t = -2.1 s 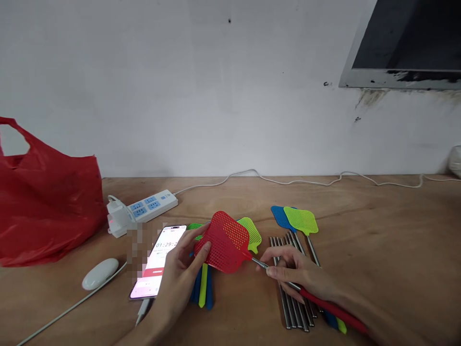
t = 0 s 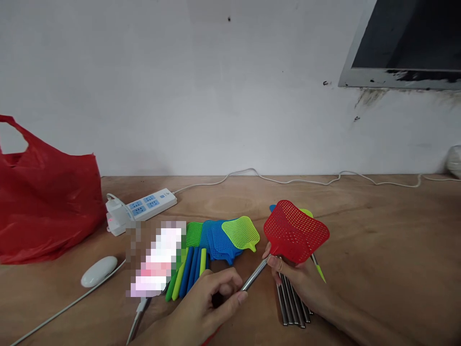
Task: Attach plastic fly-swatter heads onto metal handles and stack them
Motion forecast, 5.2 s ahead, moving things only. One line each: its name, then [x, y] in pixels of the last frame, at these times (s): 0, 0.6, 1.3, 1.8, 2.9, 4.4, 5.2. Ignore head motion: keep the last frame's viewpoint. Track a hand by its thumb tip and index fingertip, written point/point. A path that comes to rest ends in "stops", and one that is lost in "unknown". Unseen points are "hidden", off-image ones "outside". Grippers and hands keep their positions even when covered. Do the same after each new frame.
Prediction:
red fly swatter: [291, 237] [301, 211] [306, 212] [280, 221] [282, 220] [286, 219] [286, 218]
left hand: [249, 291]/[239, 304] [244, 288]/[235, 302] [239, 290]/[229, 305] [232, 270]/[227, 285] [238, 281]/[229, 298] [232, 284]/[234, 297] [232, 285]/[234, 298]
right hand: [266, 255]/[264, 260] [283, 227]/[283, 233] [305, 214]/[291, 230] [277, 235]/[283, 251] [265, 245]/[263, 250] [297, 237]/[294, 238] [298, 242]/[295, 240]

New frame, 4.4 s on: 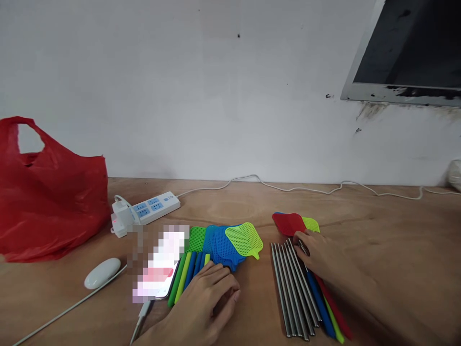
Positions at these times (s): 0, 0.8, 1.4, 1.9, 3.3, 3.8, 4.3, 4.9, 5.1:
lime handle grip: [207, 259] [207, 259] [207, 259] [207, 259] hidden hidden [236, 272] [237, 269] [233, 272]
telescopic metal rod: hidden hidden [303, 282] [303, 282] [304, 274] [300, 264] [292, 247] [273, 239] [271, 245]
left hand: [236, 292]/[238, 305] [235, 293]/[237, 307] [236, 293]/[236, 306] [237, 298]/[237, 311] [219, 264]/[222, 261] [210, 260]/[215, 259] [236, 274]/[237, 263] [243, 268]/[243, 270] [243, 268]/[243, 271]
right hand: [300, 247]/[296, 247] [300, 251]/[297, 249] [308, 259]/[297, 256] [301, 249]/[296, 248] [293, 243]/[303, 251] [295, 232]/[302, 243] [296, 222]/[296, 230] [288, 223]/[284, 229] [287, 229]/[282, 235]

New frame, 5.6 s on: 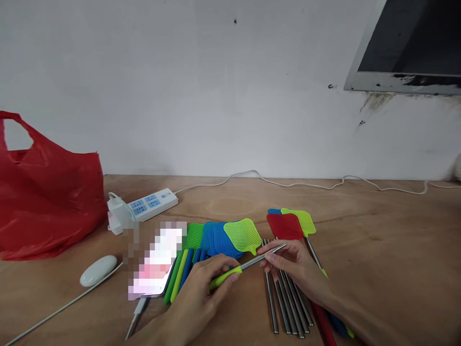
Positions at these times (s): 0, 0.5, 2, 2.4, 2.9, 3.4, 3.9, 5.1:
lime swatter head: [243, 235] [243, 235] [243, 235] [242, 237] [246, 234] [266, 223] [282, 223] [285, 225]
lime handle grip: [224, 278] [224, 278] [219, 270] hidden hidden hidden hidden [221, 288]
telescopic metal rod: [259, 259] [253, 254] [238, 242] [243, 249] [245, 249] [245, 252] [248, 258] [247, 264]
left hand: [239, 273]/[241, 274] [238, 273]/[234, 282] [232, 259]/[230, 276] [235, 265]/[230, 284] [236, 267]/[231, 285] [237, 271]/[231, 287] [242, 276]/[232, 291] [243, 279]/[233, 293]
right hand: [266, 254]/[260, 253] [279, 233]/[273, 236] [259, 269]/[247, 247] [257, 264]/[250, 238] [263, 258]/[250, 244] [268, 234]/[277, 247] [276, 232]/[273, 233] [272, 243]/[269, 251]

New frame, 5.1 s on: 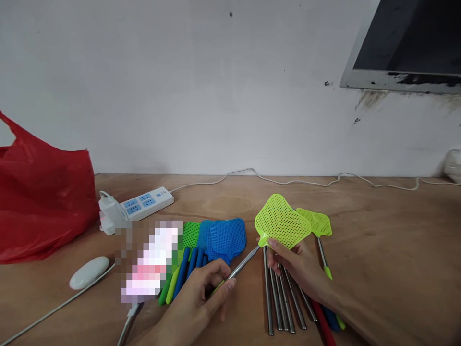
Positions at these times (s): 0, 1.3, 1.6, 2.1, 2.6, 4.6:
lime swatter head: [282, 222] [310, 201] [298, 221] [294, 220] [273, 204] hidden
lime handle grip: [218, 287] [234, 282] [228, 281] [235, 281] [309, 311] hidden
telescopic metal rod: [244, 262] [266, 248] [257, 256] [256, 258] [290, 259] hidden
left hand: [240, 277]/[231, 292] [241, 285]/[237, 302] [235, 280]/[237, 292] [240, 282]/[239, 301] [231, 271]/[236, 289] [237, 291]/[235, 311]
right hand: [269, 240]/[267, 249] [295, 212]/[294, 220] [280, 228]/[278, 234] [274, 236]/[270, 246] [276, 225]/[276, 240] unknown

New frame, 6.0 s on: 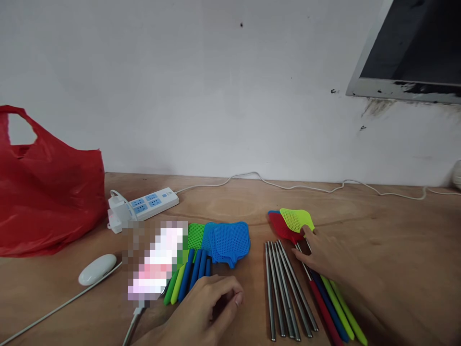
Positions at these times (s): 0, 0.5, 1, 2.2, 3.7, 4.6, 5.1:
lime handle grip: [349, 312] [353, 321] [360, 334] stops
telescopic metal rod: [300, 286] [300, 286] [300, 286] [298, 287] [270, 262] [274, 250] [269, 253]
blue handle grip: [208, 267] [208, 267] hidden [211, 294] [236, 283] [240, 282] [236, 283]
lime fly swatter: [339, 309] [344, 320] [349, 330] stops
blue fly swatter: [274, 212] [290, 242] [337, 323] stops
left hand: [242, 296]/[240, 315] [241, 295]/[239, 315] [229, 276]/[233, 288] [214, 263]/[203, 278] [234, 285]/[236, 288] [234, 273]/[237, 269] [237, 287]/[231, 296]

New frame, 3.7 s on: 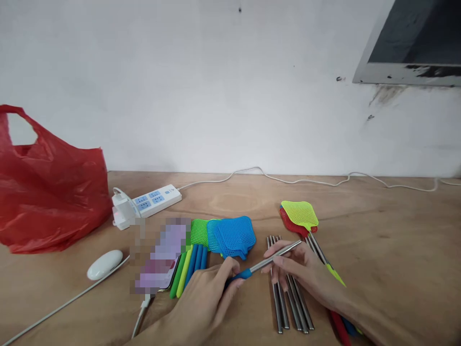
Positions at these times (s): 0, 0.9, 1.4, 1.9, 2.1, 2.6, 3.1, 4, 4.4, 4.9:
telescopic metal rod: [274, 257] [279, 244] [274, 247] [296, 234] [299, 236] [292, 246] [290, 252] [280, 281] [279, 279] [282, 272]
blue handle grip: [240, 277] [244, 276] [240, 277] [278, 288] [335, 297] [338, 302] [344, 306] [348, 321] [348, 320] [347, 317]
blue swatter head: [237, 235] [237, 235] [237, 235] [237, 235] [237, 236] [233, 245] [234, 250] [233, 246] [232, 244] [228, 237]
left hand: [239, 278]/[240, 282] [237, 267]/[241, 263] [242, 281]/[236, 290] [241, 276]/[246, 271] [239, 273]/[243, 246] [237, 271]/[234, 239] [237, 271]/[229, 239] [238, 262]/[228, 234] [236, 262]/[226, 232] [222, 237]/[218, 218]
right hand: [275, 254]/[267, 255] [288, 230]/[275, 242] [284, 238]/[280, 239] [294, 226]/[287, 239] [295, 220]/[288, 237] [282, 229]/[281, 252] [279, 235]/[277, 262] [269, 277]/[268, 299] [269, 273]/[267, 294] [269, 265]/[266, 284]

